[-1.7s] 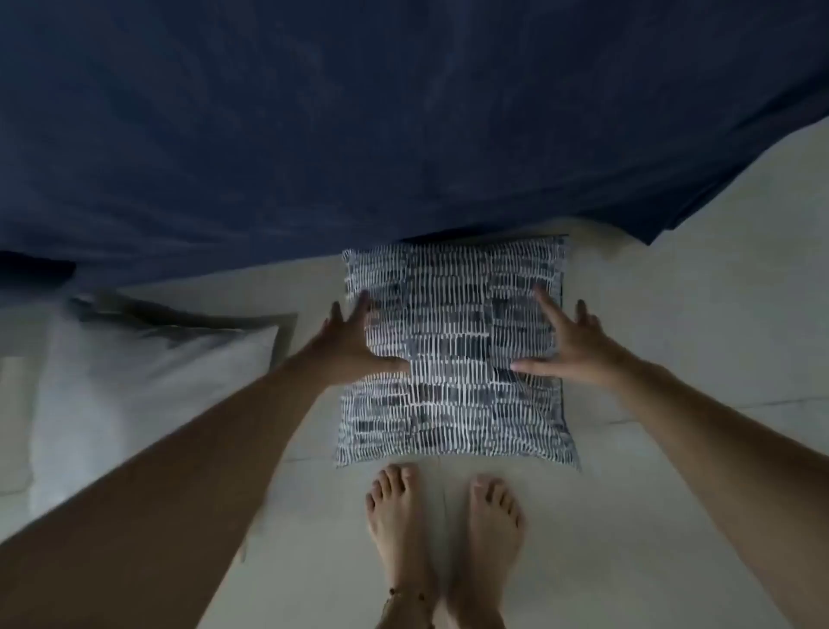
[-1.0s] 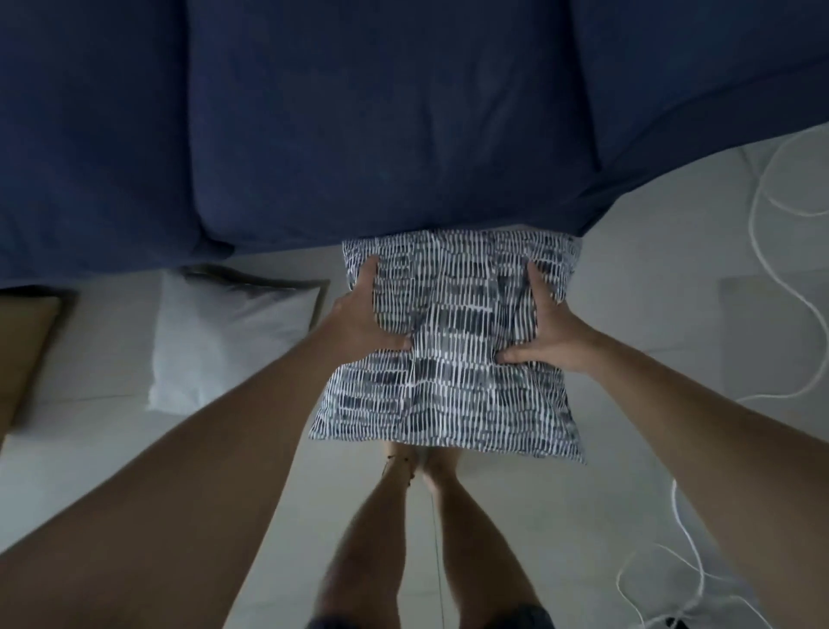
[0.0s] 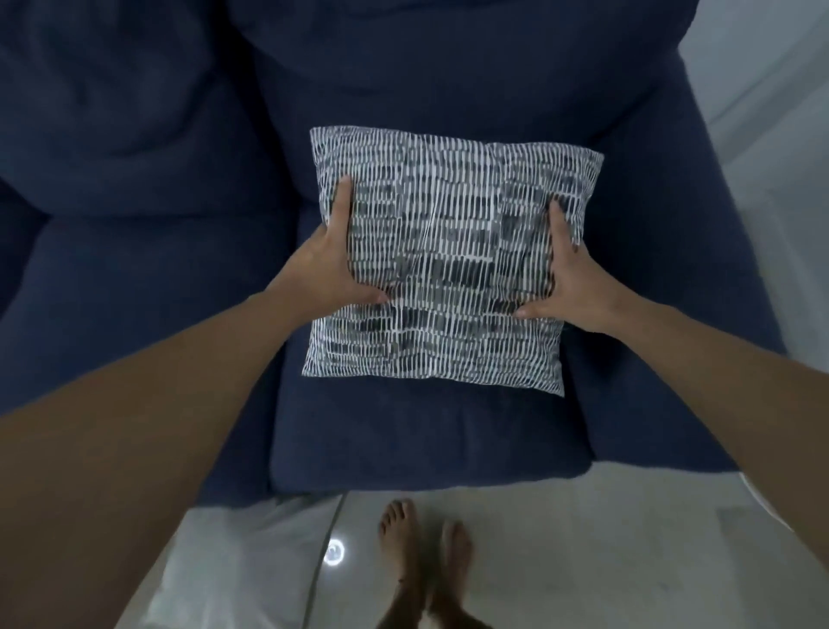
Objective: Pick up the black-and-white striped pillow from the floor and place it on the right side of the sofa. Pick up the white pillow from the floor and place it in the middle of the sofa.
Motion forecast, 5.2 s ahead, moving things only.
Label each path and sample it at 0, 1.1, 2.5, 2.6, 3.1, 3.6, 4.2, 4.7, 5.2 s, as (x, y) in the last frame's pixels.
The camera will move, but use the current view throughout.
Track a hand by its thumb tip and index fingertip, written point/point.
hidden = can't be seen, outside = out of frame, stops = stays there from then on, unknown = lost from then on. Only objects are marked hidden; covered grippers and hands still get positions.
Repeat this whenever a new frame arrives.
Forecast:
black-and-white striped pillow: (448, 259) (439, 173) (455, 196) stops
white pillow: (246, 571) (246, 571) (246, 571) (246, 571) (246, 571) (251, 551) outside (139, 549) (113, 331)
left hand: (390, 300)/(342, 172) (376, 216)/(331, 116) (75, 611)/(65, 495) (72, 619)/(69, 513) (161, 602)/(163, 537) (208, 571)/(195, 502) outside/(50, 577) outside outside
right hand: (514, 316)/(555, 201) (489, 203)/(530, 103) (204, 617)/(313, 506) (188, 628)/(287, 527) outside/(284, 557) (246, 580)/(306, 518) outside/(240, 600) (109, 627)/(195, 503) (78, 361)/(130, 263)

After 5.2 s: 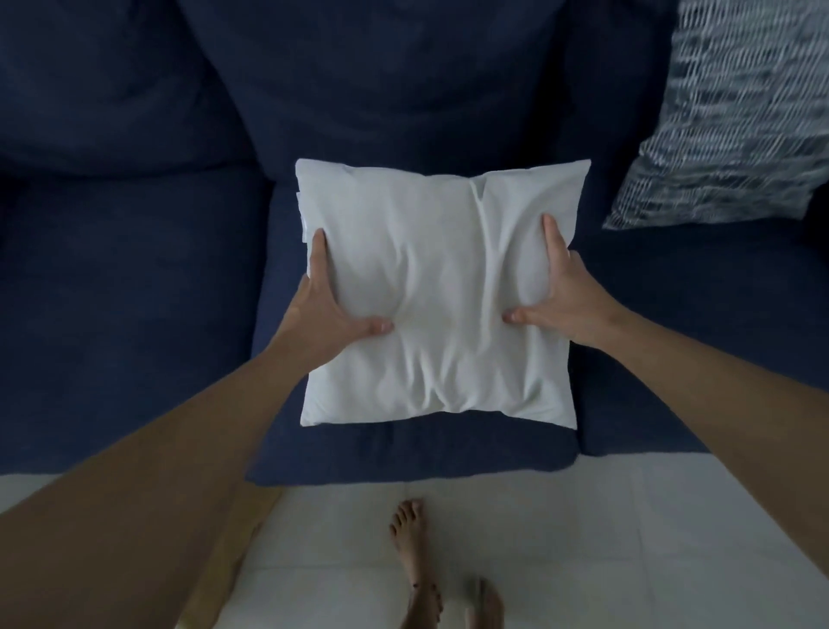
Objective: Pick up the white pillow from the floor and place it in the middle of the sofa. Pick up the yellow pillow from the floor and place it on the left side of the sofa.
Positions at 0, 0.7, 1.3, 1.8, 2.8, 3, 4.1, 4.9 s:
white pillow: (438, 293) (397, 114) (393, 119) (393, 158) stops
yellow pillow: (233, 551) (233, 551) (233, 551) (233, 551) (233, 551) (233, 551) (180, 540) outside
left hand: (396, 324)/(318, 226) (349, 160)/(265, 57) (320, 176)/(248, 91) (184, 302)/(111, 208) outside outside (117, 564)/(114, 520) outside
right hand: (501, 316)/(550, 212) (460, 147)/(503, 22) (448, 148)/(496, 56) (302, 284)/(389, 199) outside/(158, 553) outside/(157, 563) (146, 565)/(223, 525) outside/(22, 531)

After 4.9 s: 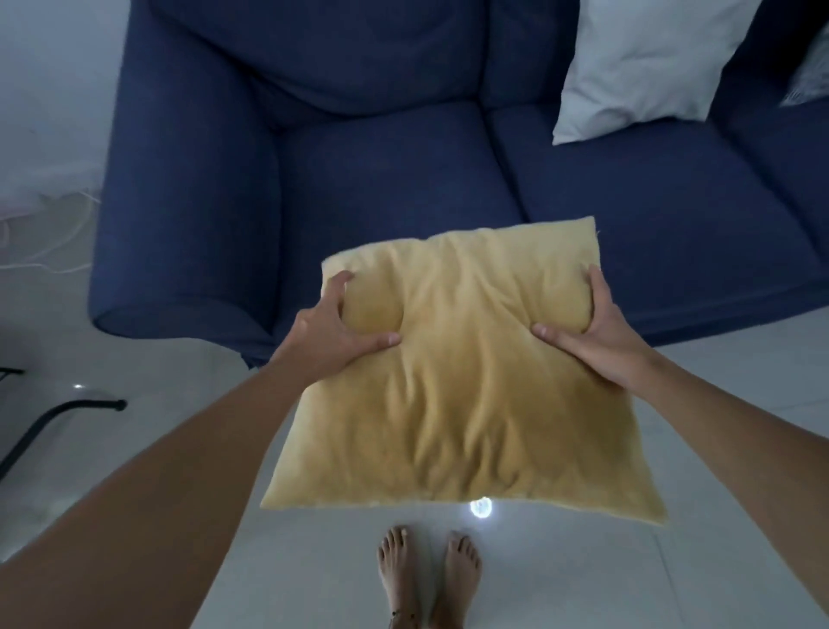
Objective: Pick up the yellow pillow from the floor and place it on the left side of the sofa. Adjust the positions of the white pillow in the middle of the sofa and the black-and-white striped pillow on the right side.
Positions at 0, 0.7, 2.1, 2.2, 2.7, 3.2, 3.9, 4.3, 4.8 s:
white pillow: (650, 52) (650, 52) (650, 52) (650, 52) (650, 52) (650, 52) (650, 52) (650, 52) (647, 34)
yellow pillow: (464, 363) (397, 97) (384, 46) (384, 47) (382, 42) (381, 42) (363, 46) stops
left hand: (402, 336)/(353, 272) (339, 112)/(257, 10) outside outside (349, 7)/outside outside outside outside outside
right hand: (531, 328)/(590, 262) (447, 106)/(509, 16) outside outside outside outside outside outside outside

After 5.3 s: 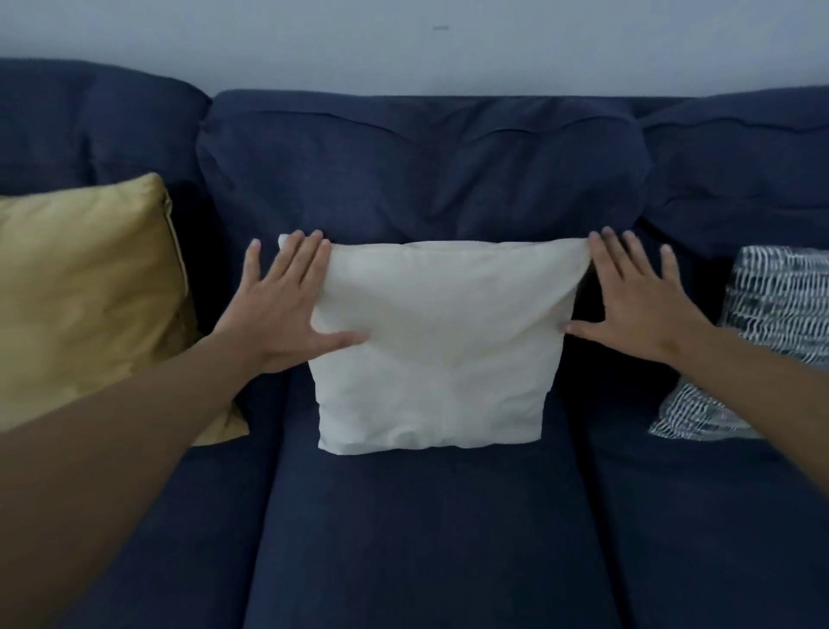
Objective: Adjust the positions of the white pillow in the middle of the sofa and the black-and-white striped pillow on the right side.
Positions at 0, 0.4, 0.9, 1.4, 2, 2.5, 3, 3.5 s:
black-and-white striped pillow: (777, 318) (777, 318) (777, 318) (777, 318) (791, 338) (784, 341) (792, 339) (763, 340)
left hand: (364, 325)/(321, 238) (281, 238)/(284, 250) (358, 234)/(325, 195) (722, 291)/(679, 219) outside (768, 260)/(731, 228) outside/(712, 278) (755, 347)/(723, 327)
right hand: (558, 320)/(599, 232) (588, 257)/(584, 258) (613, 277)/(650, 227) (800, 307)/outside outside outside outside outside

